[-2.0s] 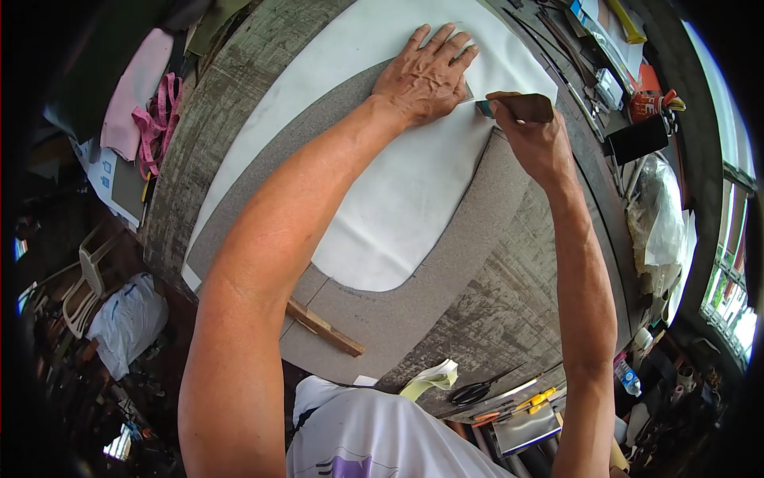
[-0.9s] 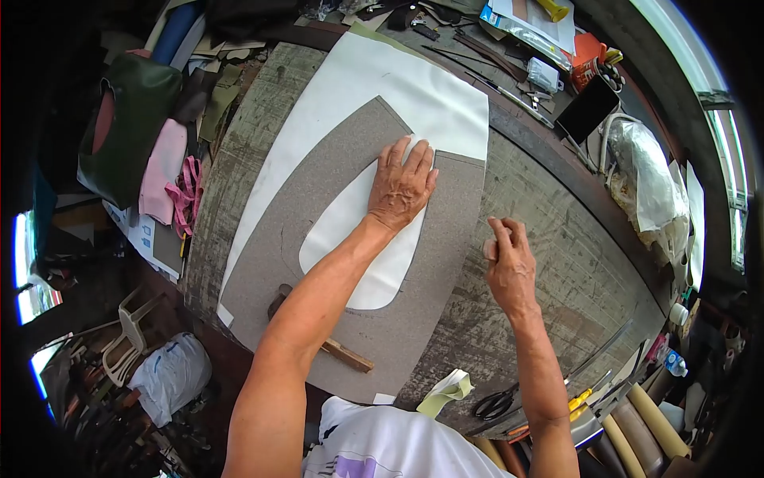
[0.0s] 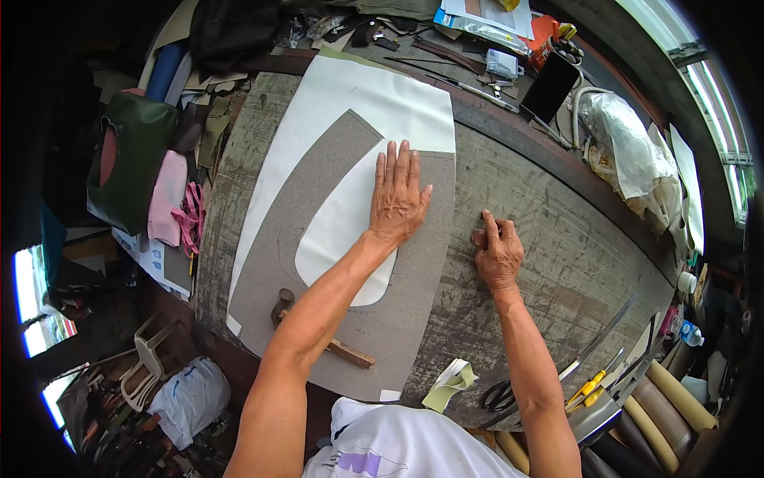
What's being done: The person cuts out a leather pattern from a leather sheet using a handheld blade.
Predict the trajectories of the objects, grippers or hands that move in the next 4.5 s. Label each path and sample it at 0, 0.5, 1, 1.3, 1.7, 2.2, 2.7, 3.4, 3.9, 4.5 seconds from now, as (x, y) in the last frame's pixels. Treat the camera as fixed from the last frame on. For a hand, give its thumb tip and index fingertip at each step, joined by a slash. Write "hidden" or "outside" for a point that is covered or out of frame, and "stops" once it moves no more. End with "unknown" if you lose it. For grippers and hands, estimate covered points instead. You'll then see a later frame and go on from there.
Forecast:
wooden-handled cutting knife: (481, 237) (480, 236) (510, 203) (457, 145) (413, 137) (409, 138) (400, 126) (419, 132) (420, 136) (427, 136)
left hand: (429, 188)/(415, 153) (430, 197)/(416, 164) (424, 191)/(413, 163) (417, 186)/(411, 162) (415, 184)/(407, 160) (383, 156)/(381, 130) (386, 154)/(384, 124) (390, 153)/(385, 124) (414, 159)/(390, 123) (415, 161)/(390, 123)
right hand: (483, 233)/(486, 211) (484, 232)/(486, 211) (499, 198)/(502, 182) (441, 143)/(434, 138) (398, 140)/(394, 134) (396, 142)/(391, 135) (386, 130)/(388, 131) (404, 139)/(405, 137) (406, 142)/(405, 138) (416, 145)/(411, 141)

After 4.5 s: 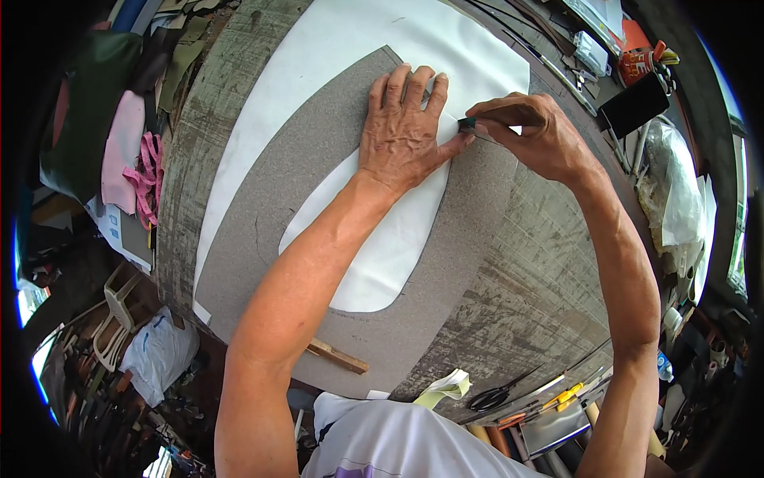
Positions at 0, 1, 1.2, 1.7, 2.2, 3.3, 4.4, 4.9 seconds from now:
wooden-handled cutting knife: (501, 117) (507, 94) (510, 61) (534, 46) (524, 312) (401, 350) (417, 307) (417, 314)
gray U-shaped pattern template: (340, 330) (340, 330) (340, 330) (340, 330) (340, 330) (325, 341) (314, 315) (314, 321)
large white leather sheet: (392, 245) (392, 245) (392, 245) (392, 245) (392, 245) (362, 293) (357, 235) (364, 228)
left hand: (469, 142)/(448, 80) (468, 141)/(416, 77) (469, 141)/(415, 78) (469, 144)/(416, 83) (432, 143)/(425, 107) (293, 299)/(279, 273) (265, 249)/(279, 186) (263, 253)/(276, 186)
right hand: (484, 125)/(474, 115) (486, 110)/(524, 99) (477, 79)/(504, 73) (514, 61)/(542, 36) (519, 315)/(528, 297) (409, 356)/(423, 335) (394, 325)/(432, 298) (394, 329)/(429, 305)

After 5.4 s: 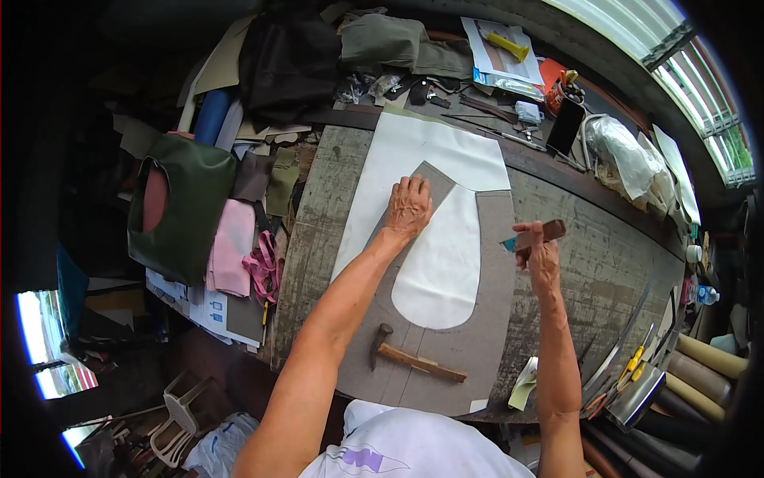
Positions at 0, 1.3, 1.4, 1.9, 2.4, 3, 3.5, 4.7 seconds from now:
wooden-handled cutting knife: (534, 237) (443, 162) (443, 162) (442, 165) (432, 157) (440, 163) (426, 154) (408, 147)
left hand: (427, 202)/(425, 185) (428, 193)/(430, 174) (429, 194)/(433, 177) (437, 194)/(439, 177) (436, 193)/(439, 182) (436, 194)/(437, 178) (437, 197)/(438, 184) (431, 189)/(420, 166)
right hand: (533, 225)/(515, 233) (438, 166)/(434, 157) (437, 165)/(433, 156) (439, 167)/(433, 156) (428, 161)/(423, 150) (438, 167)/(431, 154) (422, 157)/(416, 147) (405, 151)/(399, 141)

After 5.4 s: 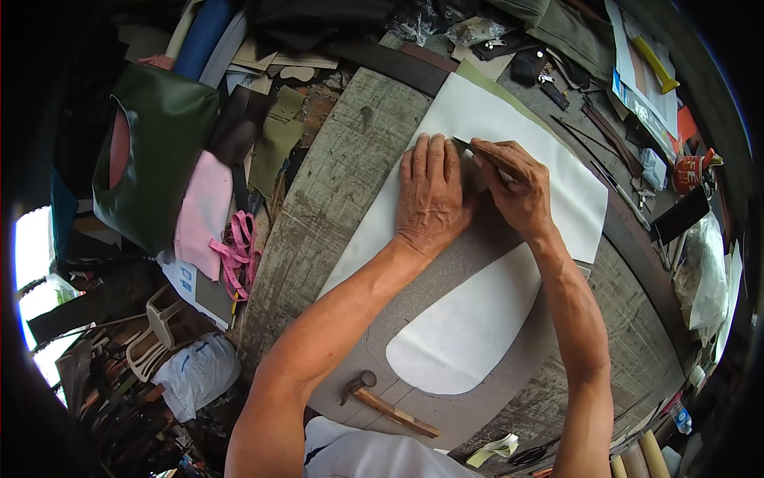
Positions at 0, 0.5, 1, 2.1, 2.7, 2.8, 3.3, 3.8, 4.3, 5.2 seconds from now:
wooden-handled cutting knife: (486, 159) (420, 89) (594, 223) (559, 470) (491, 462) (496, 453) (606, 452) (504, 458) (438, 457) (440, 452)
wide white leather offcut with green edge: hidden hidden (516, 155) (579, 414) (548, 417) (551, 409) (591, 418) (605, 384) stops
curled green-white leather strip: (494, 449) (494, 449) (494, 449) (494, 449) (478, 448) (476, 448) (591, 446) (628, 382) stops
left hand: (469, 185)/(450, 141) (470, 184)/(448, 144) (469, 182)/(452, 142) (333, 357)/(338, 342) (334, 399)/(339, 390) (336, 402)/(342, 394) (299, 384)/(297, 371) (319, 393)/(320, 384) (326, 390)/(325, 384) (348, 358)/(356, 346)
right hand: (477, 162)/(474, 140) (412, 95)/(409, 81) (585, 228)/(607, 227) (558, 460)/(553, 461) (480, 454)/(520, 462) (485, 445)/(524, 451) (601, 453)/(613, 447) (499, 458)/(506, 458) (433, 457)/(456, 453) (429, 455)/(451, 449)

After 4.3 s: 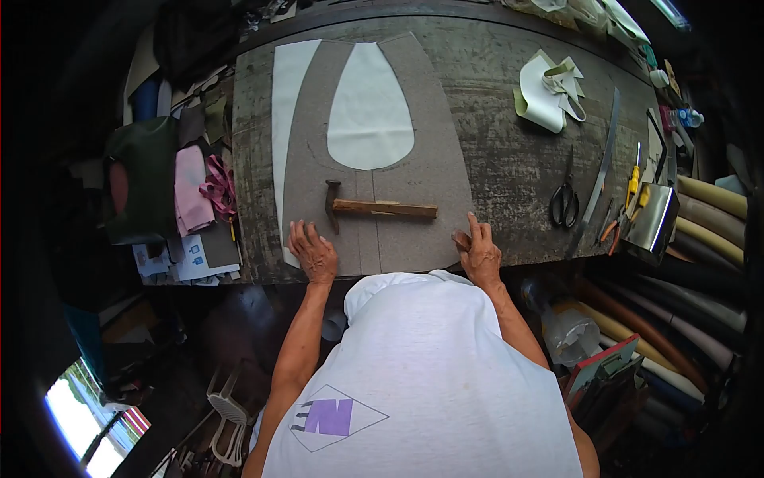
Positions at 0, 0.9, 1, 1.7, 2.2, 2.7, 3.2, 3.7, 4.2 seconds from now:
wooden-handled cutting knife: (462, 240) (457, 230) (471, 221) (353, 67) (355, 67) (396, 79) (407, 95) (424, 127) (426, 135)
left hand: (321, 239)/(311, 222) (312, 184)/(305, 162) (310, 171)/(304, 149) (307, 76)/(298, 59) (304, 69)/(306, 53) (313, 71)/(320, 54) (328, 80)/(328, 63) (317, 124)/(316, 107) (321, 144)/(318, 122)
right hand: (463, 249)/(470, 218) (451, 242)/(462, 218) (466, 229)/(469, 213) (368, 68)/(360, 49) (367, 67)/(358, 50) (404, 78)/(401, 60) (416, 94)/(410, 78) (426, 130)/(421, 113) (423, 141)/(423, 120)

